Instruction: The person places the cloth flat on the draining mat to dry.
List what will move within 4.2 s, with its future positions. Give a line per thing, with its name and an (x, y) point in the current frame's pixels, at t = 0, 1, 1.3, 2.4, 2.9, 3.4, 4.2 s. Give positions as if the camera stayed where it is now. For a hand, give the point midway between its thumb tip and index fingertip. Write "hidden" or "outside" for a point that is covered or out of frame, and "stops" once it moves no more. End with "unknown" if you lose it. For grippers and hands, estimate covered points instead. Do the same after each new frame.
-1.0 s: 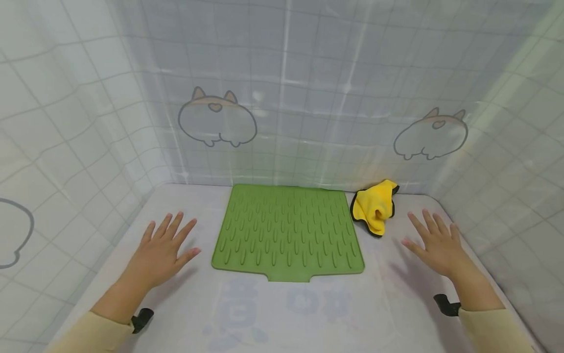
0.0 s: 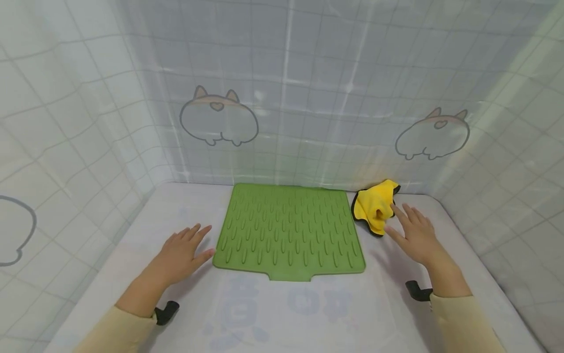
yellow cloth with black trim: (375, 205) (375, 205) (375, 205) (373, 205) (373, 207) (371, 211) (360, 208)
left hand: (202, 240) (210, 252) stops
right hand: (382, 217) (373, 211) (371, 209) (369, 206) (371, 208) (373, 208) (372, 199)

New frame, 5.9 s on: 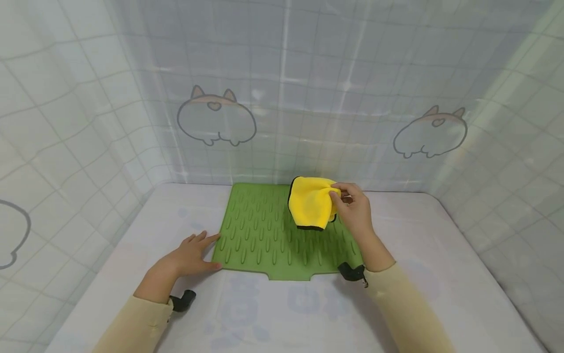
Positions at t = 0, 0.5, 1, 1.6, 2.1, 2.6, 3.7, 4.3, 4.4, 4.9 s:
yellow cloth with black trim: (312, 202) (294, 208) (283, 223) stops
right hand: (324, 191) (303, 196) (287, 213) (287, 221) (293, 216) (303, 214) (305, 220) stops

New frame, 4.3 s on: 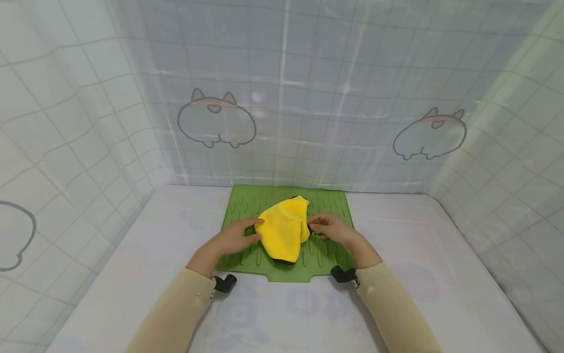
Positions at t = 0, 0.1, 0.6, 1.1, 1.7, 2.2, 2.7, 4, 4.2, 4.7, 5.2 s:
yellow cloth with black trim: (283, 228) (284, 228) (283, 228) (281, 226) (290, 220) (287, 223) (287, 223) (293, 224) (294, 225) (293, 228) (293, 230)
left hand: (255, 229) (255, 230) (251, 224) (241, 218) (234, 217) (234, 228) (233, 235) (237, 236) (237, 237) (239, 245) (238, 248)
right hand: (302, 226) (301, 226) (302, 223) (317, 209) (337, 197) (328, 206) (326, 230) (330, 224) (331, 225) (329, 238) (329, 247)

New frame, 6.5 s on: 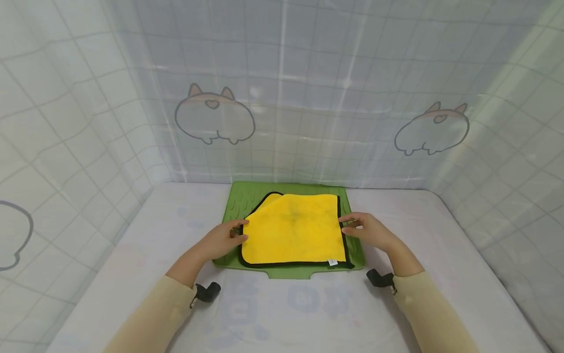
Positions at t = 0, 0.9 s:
left hand: (241, 231) (243, 214)
right hand: (334, 227) (330, 204)

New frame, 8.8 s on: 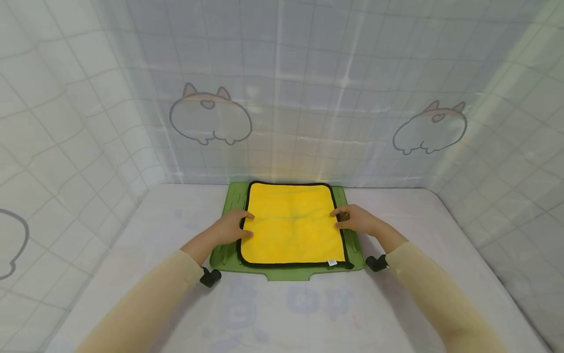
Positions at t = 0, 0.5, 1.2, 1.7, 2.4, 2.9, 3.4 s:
left hand: (245, 227) (243, 240) (240, 246) (239, 243) unknown
right hand: (324, 222) (326, 232) (328, 240) (329, 236) (296, 236) (300, 222) (290, 205)

